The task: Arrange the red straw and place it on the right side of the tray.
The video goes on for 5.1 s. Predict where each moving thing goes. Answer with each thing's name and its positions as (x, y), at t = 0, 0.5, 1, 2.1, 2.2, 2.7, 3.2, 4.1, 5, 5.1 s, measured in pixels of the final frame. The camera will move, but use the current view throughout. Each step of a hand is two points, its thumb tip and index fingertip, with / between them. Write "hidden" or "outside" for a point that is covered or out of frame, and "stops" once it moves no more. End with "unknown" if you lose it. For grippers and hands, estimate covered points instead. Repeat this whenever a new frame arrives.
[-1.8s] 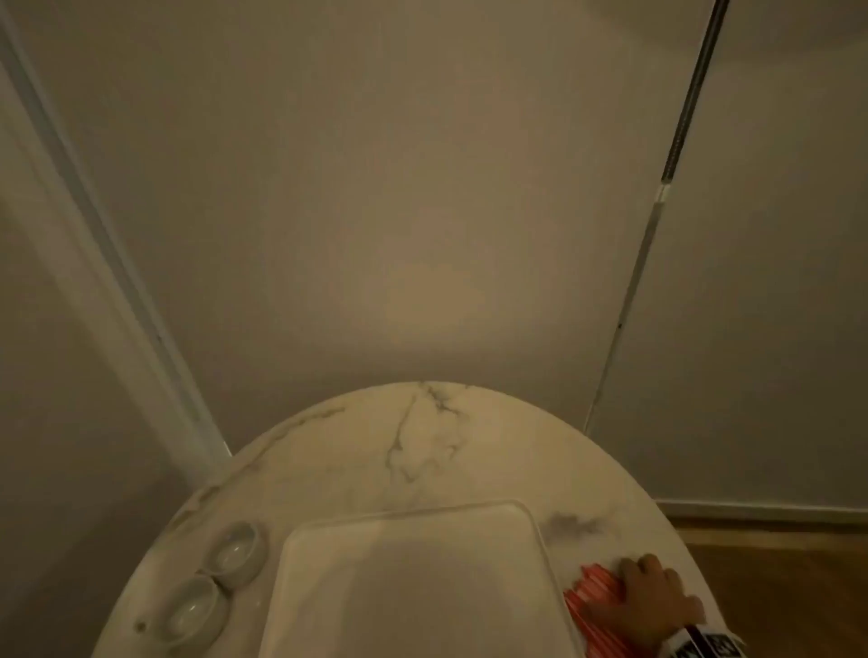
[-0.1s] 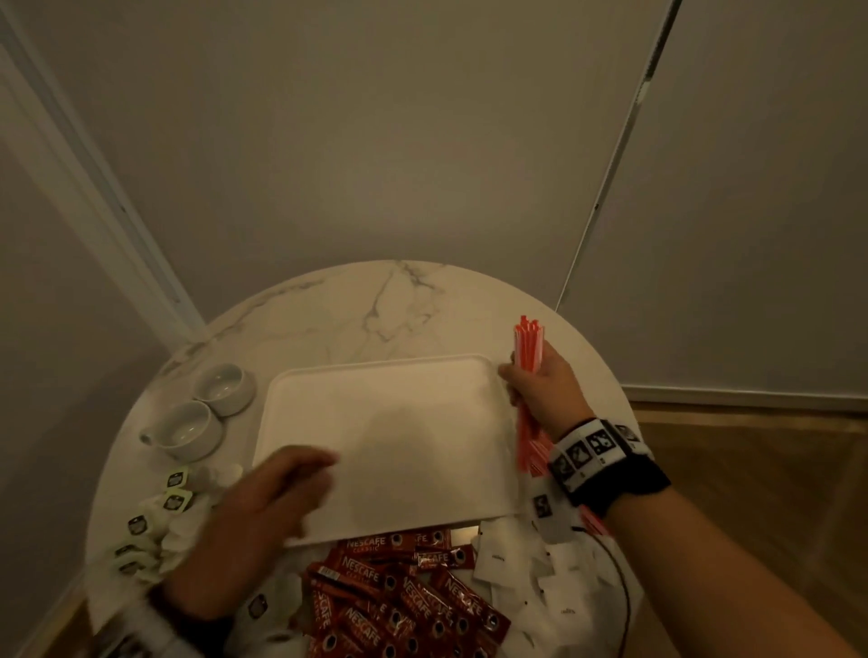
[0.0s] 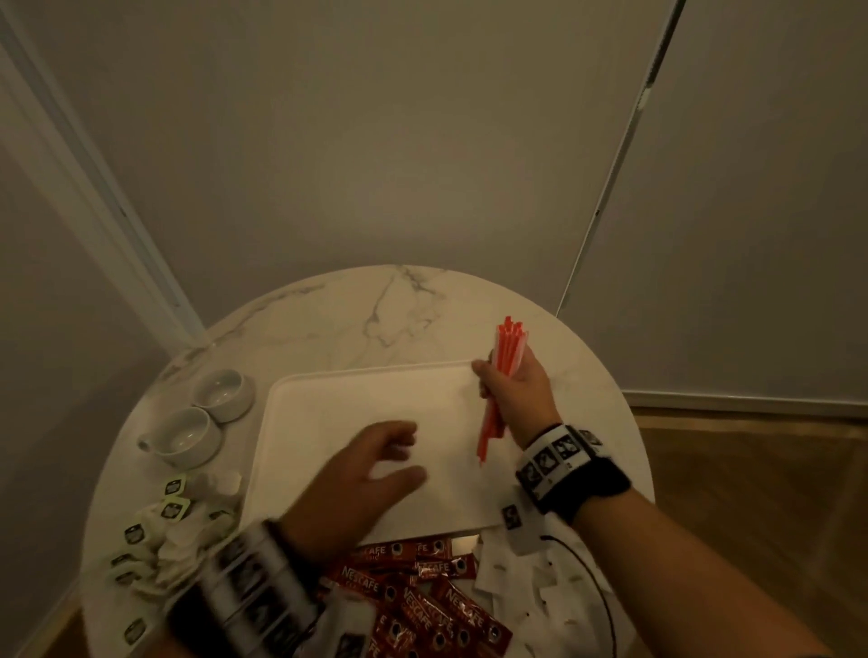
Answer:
bunch of red straws: (499, 387) (457, 394) (455, 394) (475, 409) (477, 408) (482, 400) (481, 394) stops
left hand: (430, 471)/(424, 425) (452, 428)/(457, 376) (448, 427)/(446, 371) (491, 450)/(480, 411) (487, 445)/(477, 414) (484, 440)/(473, 409) (498, 442)/(478, 393) (491, 444)/(475, 369) (500, 446)/(467, 364) (495, 447)/(466, 365)
right hand: (477, 364)/(489, 359) (436, 394)/(438, 381) (436, 399)/(436, 382) (471, 379)/(477, 386) (463, 384)/(476, 387) (491, 386)/(498, 389) (490, 445)/(492, 384) (488, 440)/(487, 381) (491, 450)/(481, 390) (487, 449)/(480, 391)

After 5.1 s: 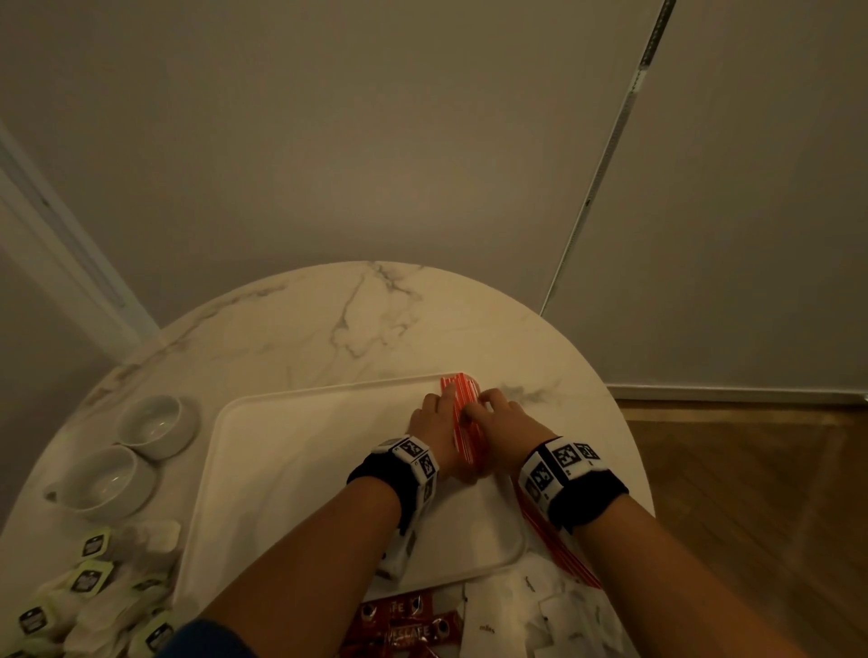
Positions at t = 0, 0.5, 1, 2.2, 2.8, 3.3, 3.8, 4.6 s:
bunch of red straws: (552, 536) (552, 536) (561, 516) (561, 473) (547, 457) (437, 474) (445, 457) (486, 488)
left hand: (481, 478)/(447, 380) (483, 471)/(453, 379) (461, 505)/(448, 454) (448, 501)/(447, 444) (463, 502)/(457, 458) (455, 479)/(446, 416) (464, 450)/(463, 411) (460, 442)/(457, 464)
right hand: (472, 480)/(462, 411) (471, 466)/(478, 407) (538, 533)/(562, 471) (575, 485)/(574, 480) (552, 482)/(555, 480) (434, 466)/(417, 464) (440, 463)/(425, 466) (483, 506)/(493, 485)

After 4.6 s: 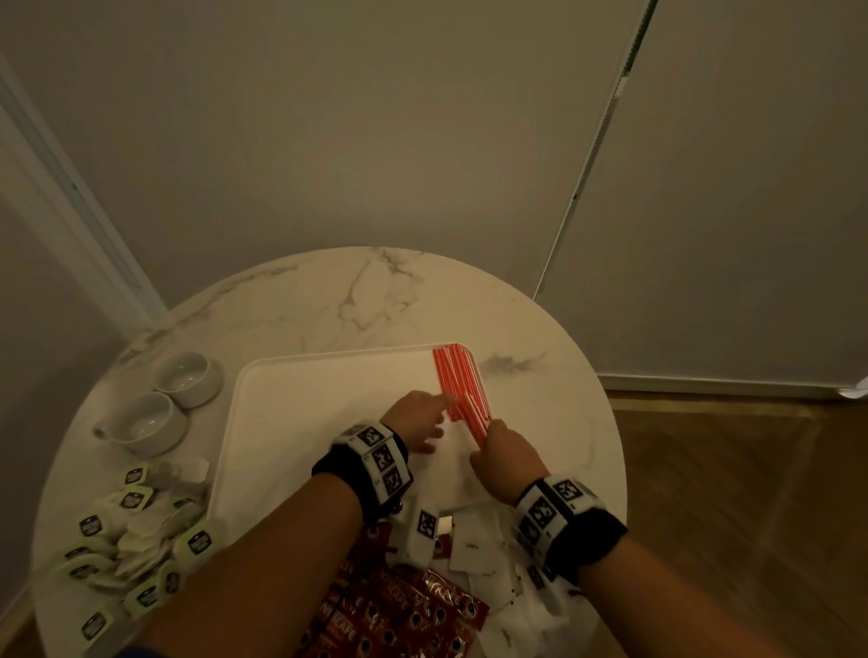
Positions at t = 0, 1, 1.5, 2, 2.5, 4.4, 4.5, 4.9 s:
bunch of red straws: (476, 426) (488, 460) stops
left hand: (455, 391)/(452, 410) (496, 500)/(468, 437) (504, 499)/(482, 427) (505, 509)/(481, 429) (505, 508)/(475, 421) unknown
right hand: (474, 448)/(483, 433) (494, 475)/(495, 419) (504, 501)/(480, 425) (513, 505)/(483, 423) (508, 500)/(486, 417) (510, 483)/(516, 447) (513, 502)/(529, 477) (513, 514)/(537, 490)

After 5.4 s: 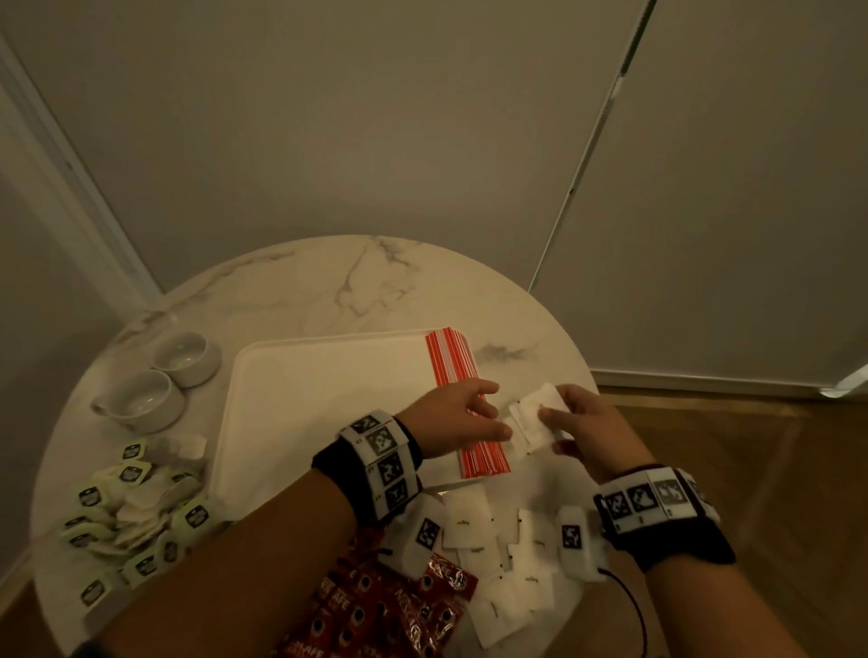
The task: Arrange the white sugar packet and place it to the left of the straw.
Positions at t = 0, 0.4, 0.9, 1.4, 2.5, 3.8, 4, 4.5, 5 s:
white sugar packet: (526, 426) (434, 408) (375, 361) (371, 360) (384, 328) (386, 327) (386, 326) (388, 325) hidden
white sugar packet: (545, 411) (466, 377) (417, 315) (388, 332) (411, 330) stops
left hand: (509, 432)/(499, 389) (437, 420)/(438, 411) (367, 354)/(370, 358) (366, 358)/(365, 357) (391, 365)/(402, 346) (395, 360)/(397, 343) (392, 358)/(394, 332) (395, 360)/(397, 343) (391, 343)/(393, 314)
right hand: (540, 412)/(536, 402) (480, 371)/(469, 367) (432, 320)/(423, 307) (400, 326)/(392, 323) (412, 327)/(411, 325) (421, 326)/(411, 323) (425, 323)/(413, 321) (426, 319)/(414, 318) (404, 351)/(406, 316)

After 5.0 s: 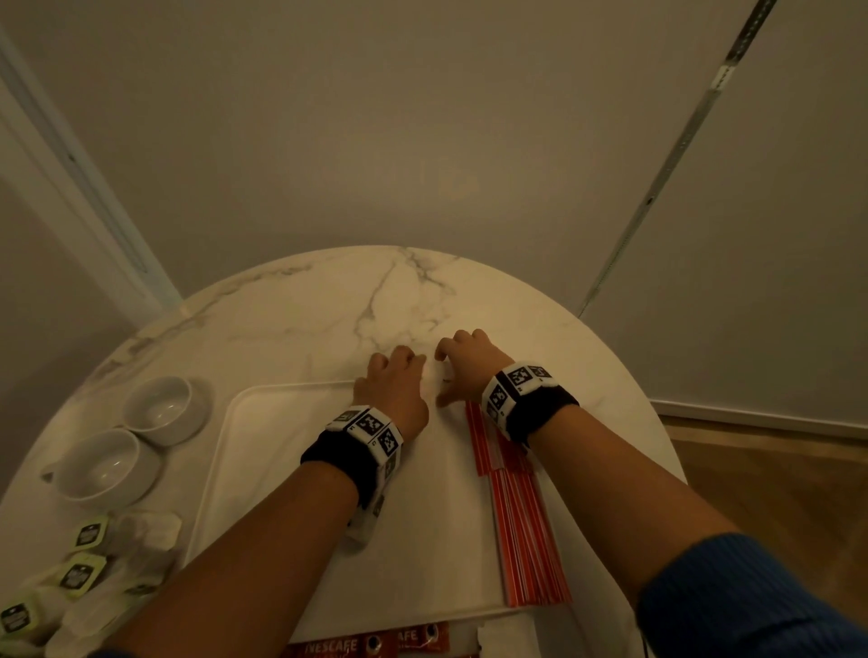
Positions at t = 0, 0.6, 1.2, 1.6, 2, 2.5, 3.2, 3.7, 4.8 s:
white sugar packet: hidden hidden hidden hidden hidden hidden (489, 515) (438, 462) (412, 415)
white sugar packet: hidden hidden hidden hidden hidden (609, 655) (561, 528) (457, 438) (450, 393)
left hand: (418, 397)/(423, 357) (427, 389)/(418, 358) (427, 385)/(419, 329) (514, 577)/(514, 526) outside outside/(578, 636) (500, 502)/(516, 473) (471, 440)/(449, 451) (414, 404)/(398, 387)
right hand: (434, 404)/(438, 357) (439, 395)/(434, 354) (437, 391)/(435, 340) (522, 463)/(519, 428) outside/(644, 652) outside/(604, 626) (566, 537)/(559, 501) (472, 423)/(465, 408) (460, 374)/(457, 371)

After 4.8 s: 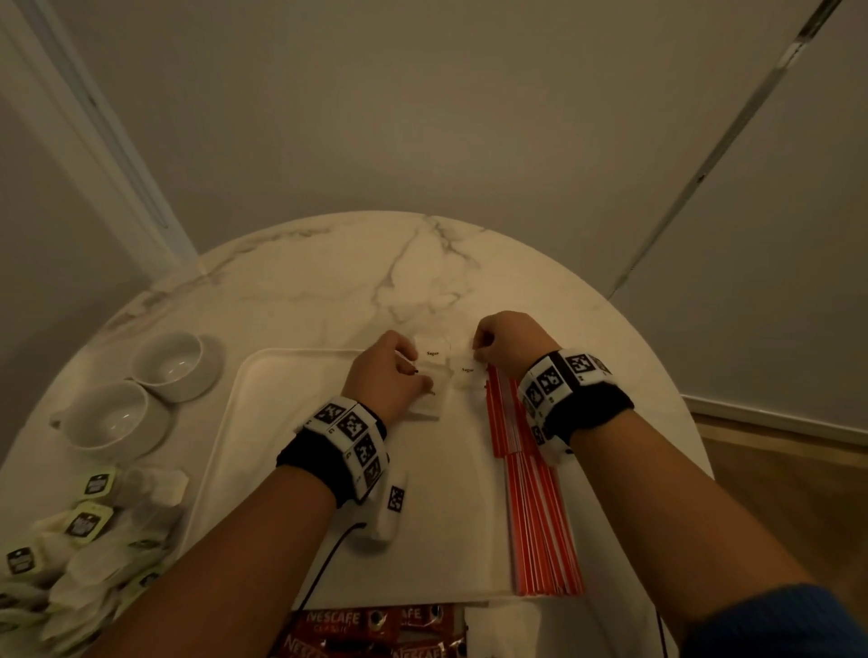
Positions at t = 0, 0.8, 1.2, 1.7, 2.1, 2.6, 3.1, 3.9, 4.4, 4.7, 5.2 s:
white sugar packet: (429, 389) (433, 376) (433, 374) (437, 371) (437, 370) (438, 368) (438, 368) (422, 322) (426, 359) (433, 360) (435, 359)
left hand: (432, 378)/(416, 359) (431, 363)/(413, 340) (421, 391)/(423, 352) (429, 381)/(426, 353) (424, 382)/(432, 353) (422, 377)/(431, 349) (425, 374)/(429, 347) (412, 330)/(418, 335) (418, 382)/(430, 366) (423, 398)/(439, 392) (420, 399)/(441, 388)
right hand: (481, 351)/(478, 348) (462, 395)/(467, 346) (467, 392)/(473, 347) (474, 384)/(471, 348) (474, 382)/(475, 344) (472, 375)/(471, 342) (474, 375)/(471, 342) (437, 330)/(440, 315) (433, 346)/(423, 345) (465, 345)/(462, 336) (466, 391)/(469, 346)

